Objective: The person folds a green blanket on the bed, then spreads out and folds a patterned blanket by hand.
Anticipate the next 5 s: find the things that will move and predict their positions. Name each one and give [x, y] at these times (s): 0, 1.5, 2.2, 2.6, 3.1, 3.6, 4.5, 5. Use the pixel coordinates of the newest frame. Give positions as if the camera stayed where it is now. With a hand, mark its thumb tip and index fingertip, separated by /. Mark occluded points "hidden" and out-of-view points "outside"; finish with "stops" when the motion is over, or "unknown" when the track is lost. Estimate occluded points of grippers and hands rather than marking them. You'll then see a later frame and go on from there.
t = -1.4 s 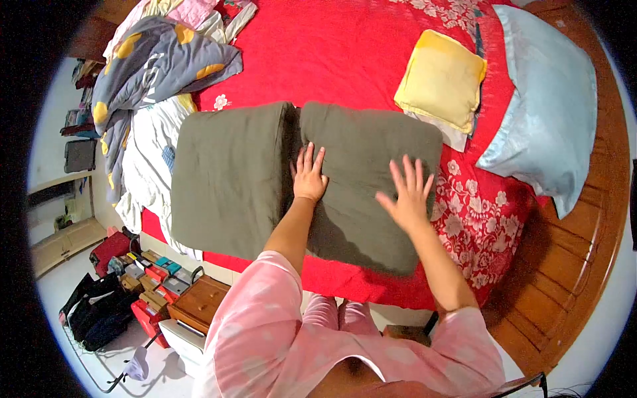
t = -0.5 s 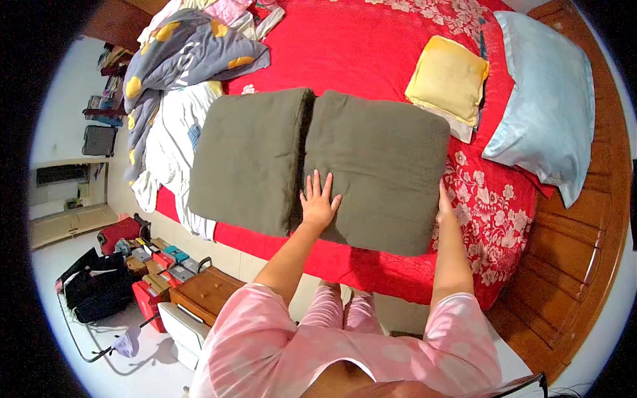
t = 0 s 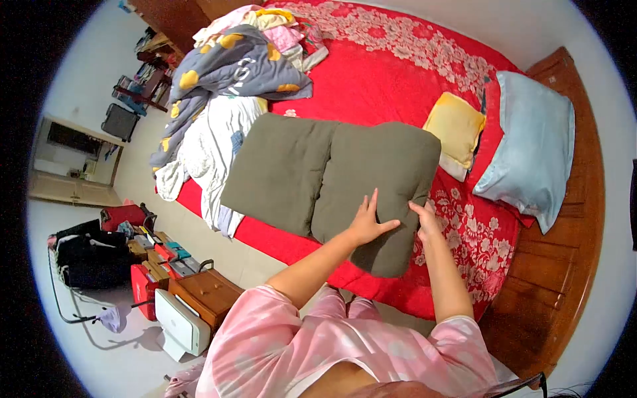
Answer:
olive green blanket: [333, 184] [265, 158] [265, 158] [265, 158] [264, 158] [274, 163] [270, 164] [300, 167]
left hand: [396, 223]/[374, 189] [207, 168]/[198, 154] [219, 163]/[210, 155] [219, 157]/[210, 151] [219, 152]/[218, 151] [217, 156]/[228, 155] [213, 158]/[222, 156] [234, 168]/[243, 161]
right hand: [410, 202]/[419, 192] [208, 135]/[205, 126] [238, 126]/[234, 110] [238, 122]/[234, 106] [235, 120]/[233, 104] [288, 154]/[315, 157] [298, 156]/[304, 161] [350, 171]/[350, 176]

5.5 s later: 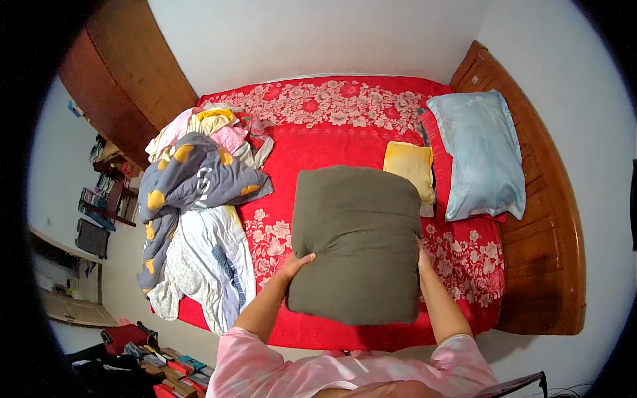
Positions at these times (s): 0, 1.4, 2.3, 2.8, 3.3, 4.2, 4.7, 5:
olive green blanket: [355, 244] [355, 126] stops
gray blanket with yellow hearts: [189, 177] [189, 177] [189, 177] [189, 177] [190, 199] [202, 233] [208, 244] [218, 241]
left hand: [314, 256]/[308, 246] [334, 165]/[333, 155] [253, 276]/[247, 267] [198, 274]/[190, 268] [153, 215]/[139, 203] [196, 285]/[195, 278] [158, 240]/[140, 235] [168, 251]/[156, 244]
right hand: [418, 235]/[409, 238] [371, 149]/[373, 135] [297, 246]/[293, 238] [236, 264]/[238, 261] [194, 257]/[198, 254] [197, 257]/[201, 257] [195, 265]/[200, 264] [217, 279]/[222, 275]

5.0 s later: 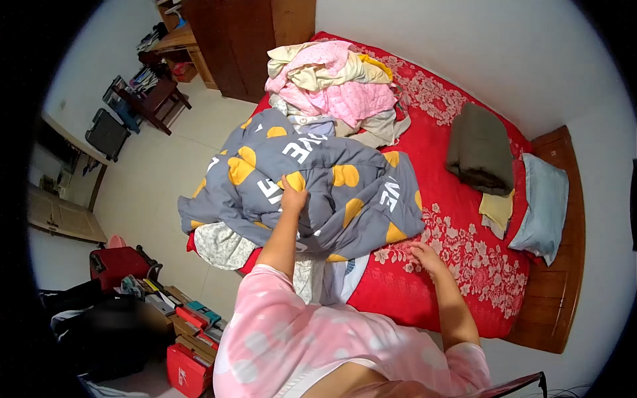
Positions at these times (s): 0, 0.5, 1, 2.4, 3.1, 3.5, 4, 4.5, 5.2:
gray blanket with yellow hearts: [307, 189] [309, 201] [302, 214] [300, 231] [324, 224] [326, 219] [304, 216] [288, 217] [372, 239]
left hand: [306, 192]/[281, 176] [327, 246]/[312, 228] [343, 266]/[321, 249] [393, 282]/[385, 269] [424, 286]/[434, 277] [424, 312]/[434, 299] [414, 314]/[421, 298] [353, 298]/[337, 285] [346, 264]/[314, 269]
right hand: [410, 249]/[407, 245] [410, 248]/[407, 245] [401, 223]/[407, 214] [398, 195]/[406, 184] [438, 284]/[431, 281] [442, 317]/[445, 311] [439, 332]/[437, 291] [391, 317]/[398, 302] [521, 352]/[526, 347]

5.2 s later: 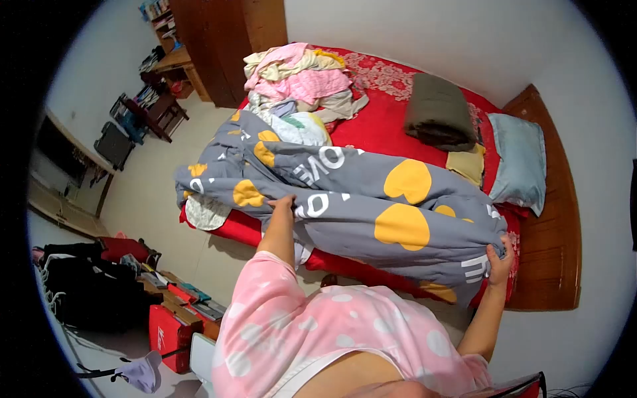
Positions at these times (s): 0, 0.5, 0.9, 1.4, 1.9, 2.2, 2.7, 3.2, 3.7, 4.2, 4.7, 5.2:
gray blanket with yellow hearts: [338, 199] [430, 212] [443, 211] [465, 203] [514, 191] [484, 205] [460, 221] [361, 199] [361, 199] [361, 199] [361, 199] [319, 174]
left hand: [295, 195]/[271, 204] [363, 193]/[368, 185] [379, 209]/[375, 200] [394, 197]/[393, 190] [476, 192]/[474, 188] [462, 234]/[460, 231] [437, 258]/[435, 258] [429, 272]/[422, 268] [370, 288]/[362, 281] [306, 284]/[296, 276] [261, 238]/[249, 234] [244, 192]/[229, 191]
right hand: [486, 246]/[493, 241] [532, 232]/[531, 230] [537, 227]/[534, 226] [541, 222]/[539, 222] [572, 202]/[569, 202] [547, 240]/[547, 241] [518, 280]/[517, 278] [511, 268]/[512, 258] [467, 276]/[467, 266] [403, 249]/[400, 238] [337, 203]/[332, 194] [328, 201]/[328, 197]

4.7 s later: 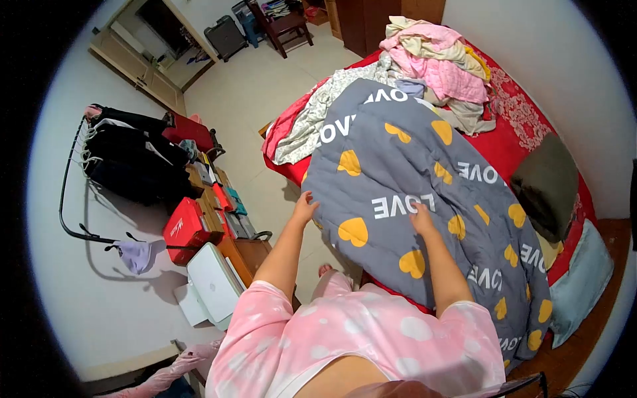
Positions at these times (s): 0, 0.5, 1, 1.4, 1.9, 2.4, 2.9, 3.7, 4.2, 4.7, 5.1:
gray blanket with yellow hearts: [433, 204] [409, 172] [405, 161] [420, 168] [410, 169] [394, 122] [412, 158] [419, 183] [421, 188] [423, 189] [428, 179]
left hand: [319, 203]/[311, 193] [330, 148]/[316, 138] [341, 142]/[337, 137] [361, 165]/[366, 149] [327, 163]/[330, 158] [313, 110]/[312, 104] [313, 174]/[308, 166] [327, 163]/[327, 162] [326, 158]/[330, 152] [324, 141]/[321, 140] [337, 138]/[329, 137]
right hand: [411, 216]/[412, 204] [404, 208]/[406, 203] [375, 160]/[380, 156] [371, 135]/[388, 116] [418, 99]/[426, 96] [381, 67]/[401, 65] [376, 190]/[387, 190] [368, 257]/[386, 240] [379, 258]/[393, 250] [405, 265]/[406, 259] [413, 256]/[415, 249]

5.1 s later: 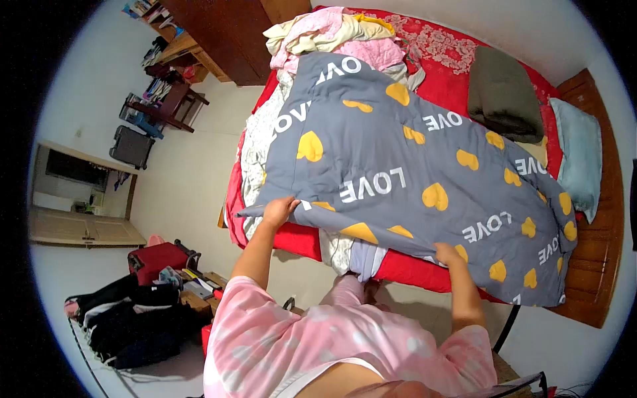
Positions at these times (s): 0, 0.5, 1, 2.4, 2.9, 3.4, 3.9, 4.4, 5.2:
gray blanket with yellow hearts: [408, 179] [408, 159] [401, 149] [400, 144] [398, 144] [401, 183] [391, 175] stops
left hand: [299, 202]/[290, 204] [329, 119]/[327, 112] [284, 156]/[265, 151] [276, 154]/[262, 161] [261, 146]/[250, 149] [264, 226]/[256, 222] [293, 185]/[288, 172] [317, 122]/[320, 110] [265, 118]/[258, 111]
right hand: [436, 253]/[433, 244] [455, 174]/[460, 167] [411, 170]/[415, 159] [373, 200]/[377, 174] [396, 193]/[391, 180] [385, 248]/[376, 238] [345, 190]/[340, 170] [333, 168]/[330, 148] [337, 167]/[329, 148]

